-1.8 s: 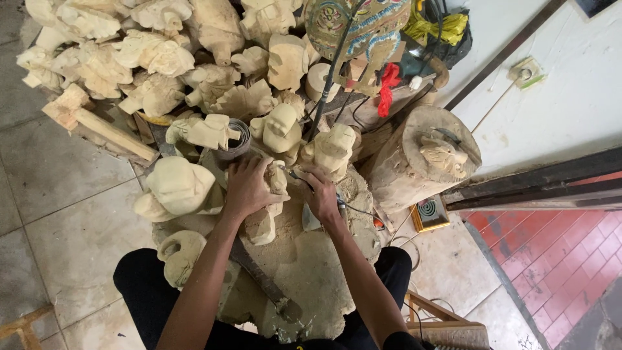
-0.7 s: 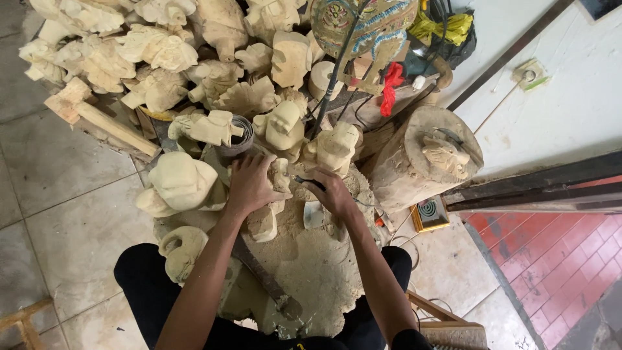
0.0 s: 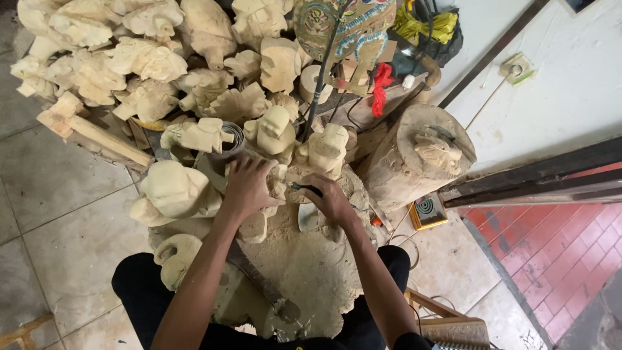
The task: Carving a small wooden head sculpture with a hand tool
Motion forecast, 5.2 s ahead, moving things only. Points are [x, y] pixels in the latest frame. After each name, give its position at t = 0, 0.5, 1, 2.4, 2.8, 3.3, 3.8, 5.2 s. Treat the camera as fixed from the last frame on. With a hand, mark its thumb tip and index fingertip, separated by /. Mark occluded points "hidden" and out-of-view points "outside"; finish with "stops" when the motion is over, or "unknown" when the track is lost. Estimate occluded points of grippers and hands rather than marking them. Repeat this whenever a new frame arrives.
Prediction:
black corded rotary carving tool: [311, 189] [312, 186] [313, 184] [309, 179] stops
right hand: [297, 191]/[297, 186] [302, 186]/[301, 181] [301, 186]/[302, 179] [300, 178]/[300, 174] [297, 178]/[296, 173] [297, 179]/[297, 174] stops

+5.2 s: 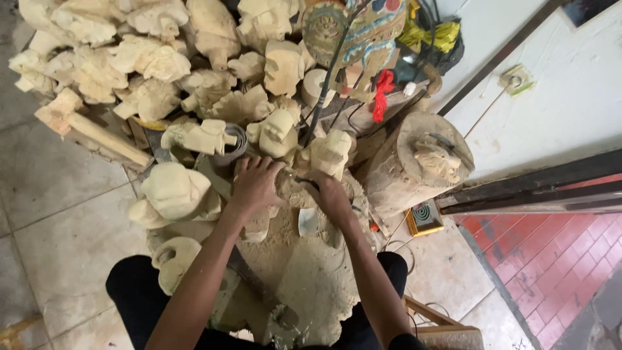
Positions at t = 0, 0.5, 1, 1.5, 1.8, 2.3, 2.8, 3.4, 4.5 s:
left hand: [288, 203]/[282, 166] [289, 202]/[282, 166] [287, 202]/[282, 167] [283, 203]/[282, 167] [284, 202]/[281, 167] [281, 186]/[278, 167] [279, 178]/[277, 175] [281, 176]/[274, 176] [284, 200]/[272, 163]

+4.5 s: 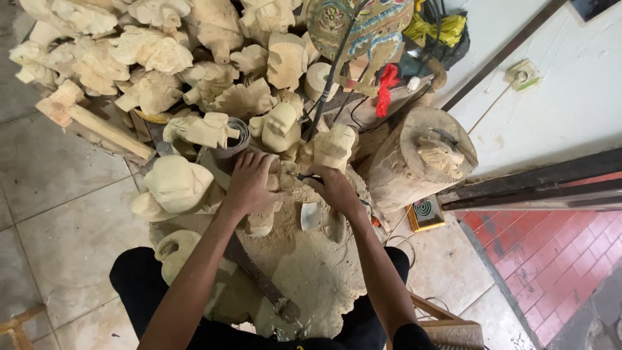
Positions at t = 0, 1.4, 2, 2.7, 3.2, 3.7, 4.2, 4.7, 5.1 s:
black corded rotary carving tool: [315, 178] [317, 185] [316, 189] [318, 187] [319, 186] [320, 185] [320, 185] [322, 185] [325, 186]
left hand: [287, 194]/[275, 156] [286, 200]/[280, 158] [286, 201]/[278, 159] [285, 200]/[278, 159] [284, 201]/[278, 159] [286, 201]/[277, 159] [287, 200]/[277, 159] [289, 206]/[287, 162] [293, 200]/[289, 157]
right hand: [302, 181]/[304, 175] [305, 189]/[307, 181] [303, 191]/[305, 185] [306, 190]/[306, 184] [305, 190]/[307, 182] [307, 191]/[309, 184] [307, 188]/[309, 182] [306, 189]/[318, 192] [314, 188]/[321, 188]

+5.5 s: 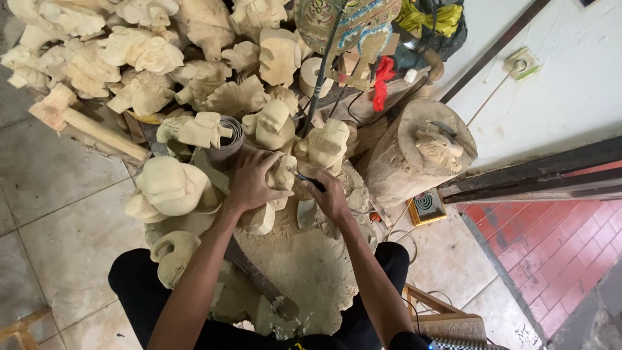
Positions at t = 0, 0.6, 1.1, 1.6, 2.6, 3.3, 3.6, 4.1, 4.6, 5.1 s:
left hand: [289, 197]/[284, 153] [289, 193]/[276, 156] [286, 185]/[264, 151] [286, 184]/[265, 151] [293, 190]/[272, 154] [289, 189]/[277, 156] [290, 188]/[275, 156] [291, 191]/[279, 158] [282, 204]/[286, 167] [286, 203]/[287, 168]
right hand: [300, 186]/[309, 187] [302, 190]/[305, 187] [299, 186]/[300, 180] [299, 185]/[298, 180] [296, 185]/[297, 178] [303, 184]/[303, 179] stops

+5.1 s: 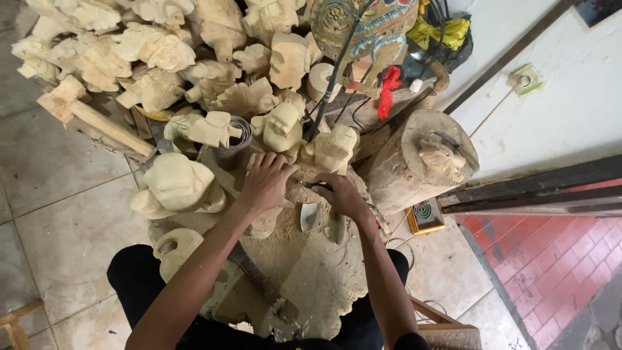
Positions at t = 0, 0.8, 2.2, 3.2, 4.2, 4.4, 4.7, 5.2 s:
black corded rotary carving tool: [322, 185] [320, 182] [322, 187] [319, 194] [314, 201] stops
left hand: [291, 204]/[294, 170] [285, 194]/[290, 165] [291, 203]/[286, 169] [288, 194]/[289, 167] [295, 203]/[283, 164] stops
right hand: [310, 190]/[311, 183] [306, 186]/[307, 183] [311, 190]/[311, 186] [306, 199]/[305, 195] [303, 197]/[303, 195] stops

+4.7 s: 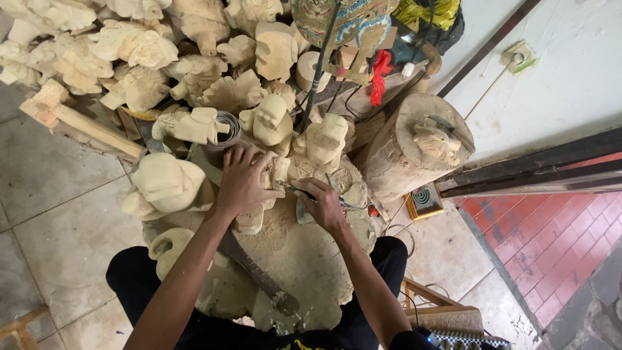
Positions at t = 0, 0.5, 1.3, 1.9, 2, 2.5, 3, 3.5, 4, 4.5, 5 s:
black corded rotary carving tool: [306, 193] [306, 194] [308, 191] [307, 189] [308, 188] [309, 192] [307, 190] [315, 184] [306, 188] stops
left hand: [283, 199]/[271, 156] [283, 198]/[271, 156] [284, 191]/[267, 154] [283, 189]/[267, 152] [283, 194]/[267, 153] [279, 196]/[267, 155] [278, 194]/[266, 153] [287, 186]/[265, 147] stops
right hand: [294, 193]/[294, 188] [295, 192]/[292, 188] [298, 190]/[296, 187] [298, 188]/[297, 185] [299, 187]/[297, 182] [299, 190]/[297, 187] [296, 188]/[296, 184] [304, 183]/[303, 177] [294, 185]/[293, 181] stops

